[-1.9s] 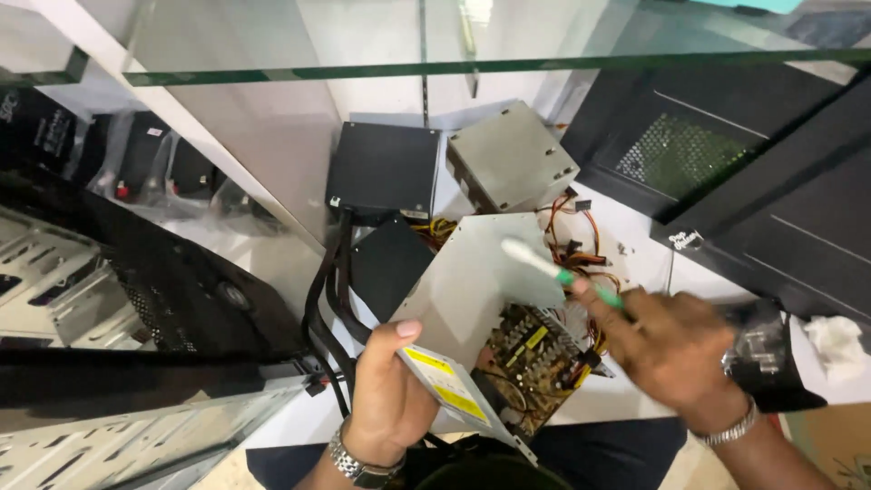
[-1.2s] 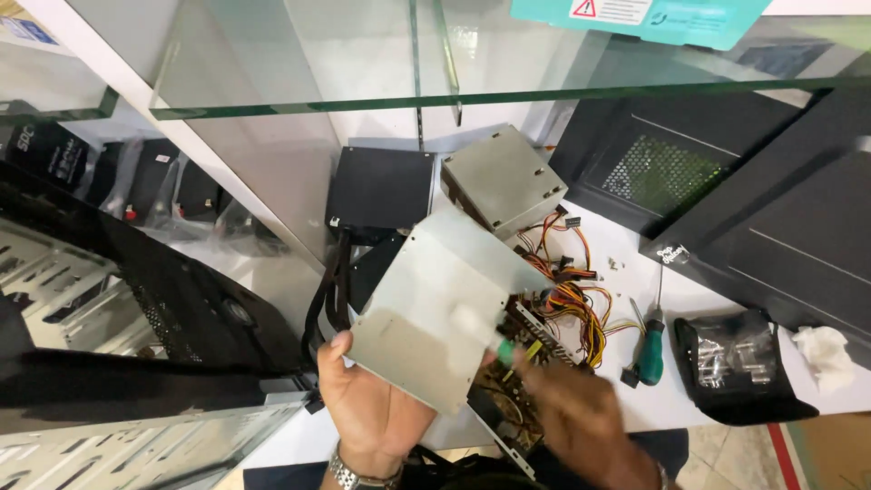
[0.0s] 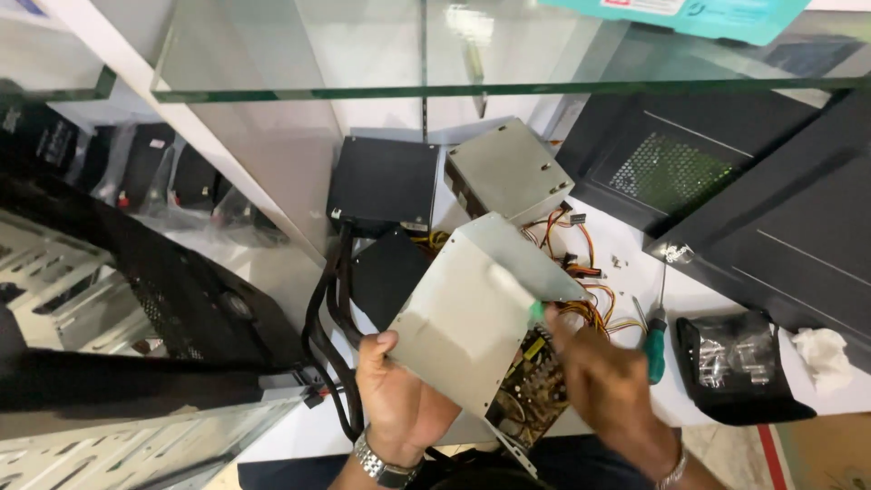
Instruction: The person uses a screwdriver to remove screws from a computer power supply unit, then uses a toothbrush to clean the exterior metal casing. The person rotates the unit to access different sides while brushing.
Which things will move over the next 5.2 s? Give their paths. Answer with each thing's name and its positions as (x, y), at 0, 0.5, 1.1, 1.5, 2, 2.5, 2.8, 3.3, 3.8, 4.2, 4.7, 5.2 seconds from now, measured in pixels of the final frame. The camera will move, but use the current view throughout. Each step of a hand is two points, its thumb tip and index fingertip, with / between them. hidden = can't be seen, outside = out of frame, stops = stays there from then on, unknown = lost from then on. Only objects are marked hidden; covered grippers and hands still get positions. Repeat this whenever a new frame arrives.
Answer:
grey metal power supply cover with yellow labels: (470, 310) (490, 324) (468, 308) (503, 309) (523, 315) (476, 285) (470, 294) (485, 301) (482, 306) (491, 320) (491, 319) (503, 318)
green and white toothbrush: (533, 309) (518, 332) (504, 374) (605, 383) (647, 302) (571, 340) (560, 331) (559, 330) (538, 369) hidden hidden hidden
left hand: (389, 334)/(439, 290) (419, 355)/(462, 304) (392, 342)/(434, 296) (402, 373)/(431, 289) (497, 381)/(504, 365) (477, 349)/(489, 350) (491, 352)/(494, 363) (495, 358)/(485, 384) (493, 370)/(482, 392) (519, 379)/(509, 377) (513, 376)/(509, 373) (501, 380)/(471, 404)
right hand: (565, 362)/(541, 340) (561, 360)/(530, 339) (547, 403)/(516, 371) (593, 393)/(579, 387) (680, 311)/(637, 288) (592, 384)/(580, 321) (577, 375)/(569, 320) (581, 376)/(565, 333) (577, 391)/(564, 356) (587, 369)/(568, 366) (572, 385)/(561, 349) (586, 398)/(573, 366)

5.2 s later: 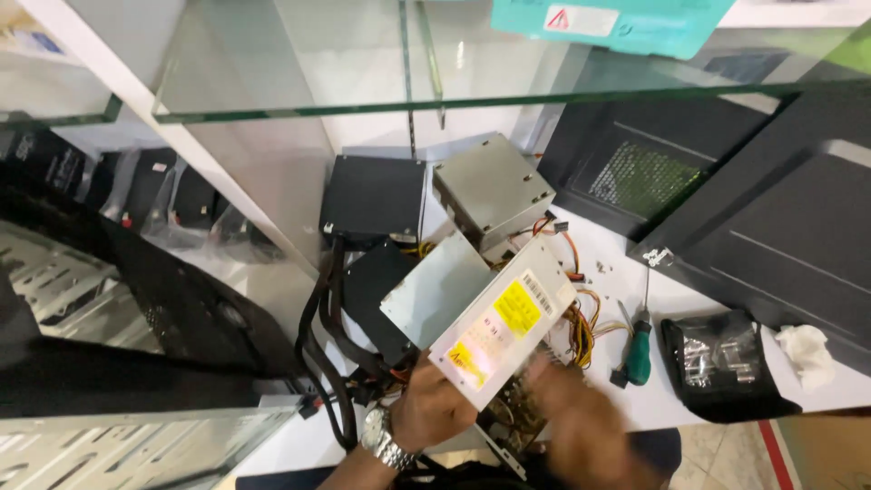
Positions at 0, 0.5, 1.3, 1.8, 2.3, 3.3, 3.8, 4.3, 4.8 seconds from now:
grey metal power supply cover with yellow labels: (482, 316) (478, 323) (438, 316) (441, 311) (451, 314) (485, 322) (498, 319) (494, 318) (484, 318)
green and white toothbrush: hidden (580, 325) (498, 347) (497, 369) (567, 322) (569, 333) (583, 328) (540, 368) (540, 371)
left hand: (481, 375)/(454, 399) (488, 380)/(487, 360) (374, 360)/(404, 319) (374, 327)/(385, 293) (374, 312)/(397, 281) (460, 362)/(455, 310) (440, 352)/(463, 321) (428, 346)/(461, 312) (423, 354)/(460, 310)
right hand: (563, 390)/(549, 358) (586, 363)/(586, 330) (534, 378)/(502, 350) (532, 387)/(507, 364) (574, 360)/(569, 338) (565, 385)/(557, 371) (570, 377)/(563, 371) (557, 406)/(535, 385) (568, 399)/(548, 377)

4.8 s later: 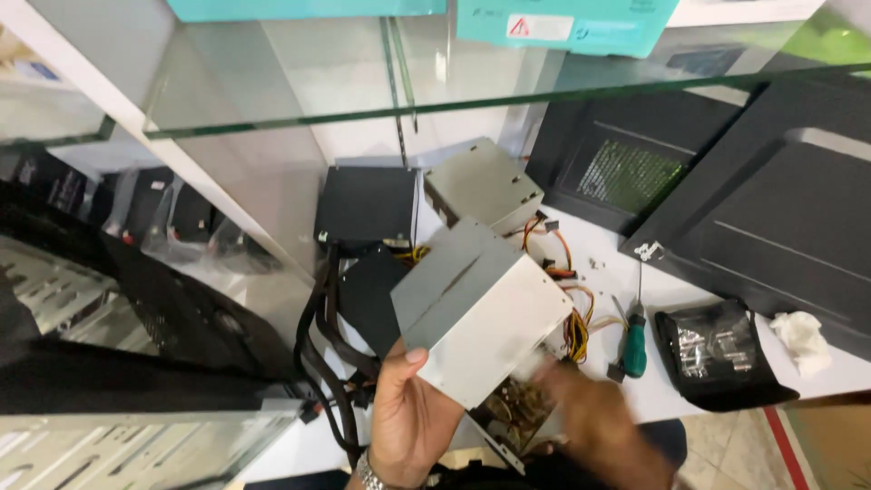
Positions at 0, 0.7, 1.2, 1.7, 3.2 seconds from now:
grey metal power supply cover with yellow labels: (480, 310) (462, 290) (470, 302) (510, 222) (524, 176)
green and white toothbrush: (538, 361) (520, 376) (616, 309) (612, 233) (611, 271)
left hand: (421, 345)/(457, 302) (480, 394)/(464, 318) (472, 401)/(460, 326) (464, 360)/(439, 293) (524, 460)/(515, 402)
right hand: (566, 387)/(545, 366) (562, 393)/(543, 357) (599, 330)/(608, 279) (564, 253)/(575, 208) (594, 285)/(599, 247)

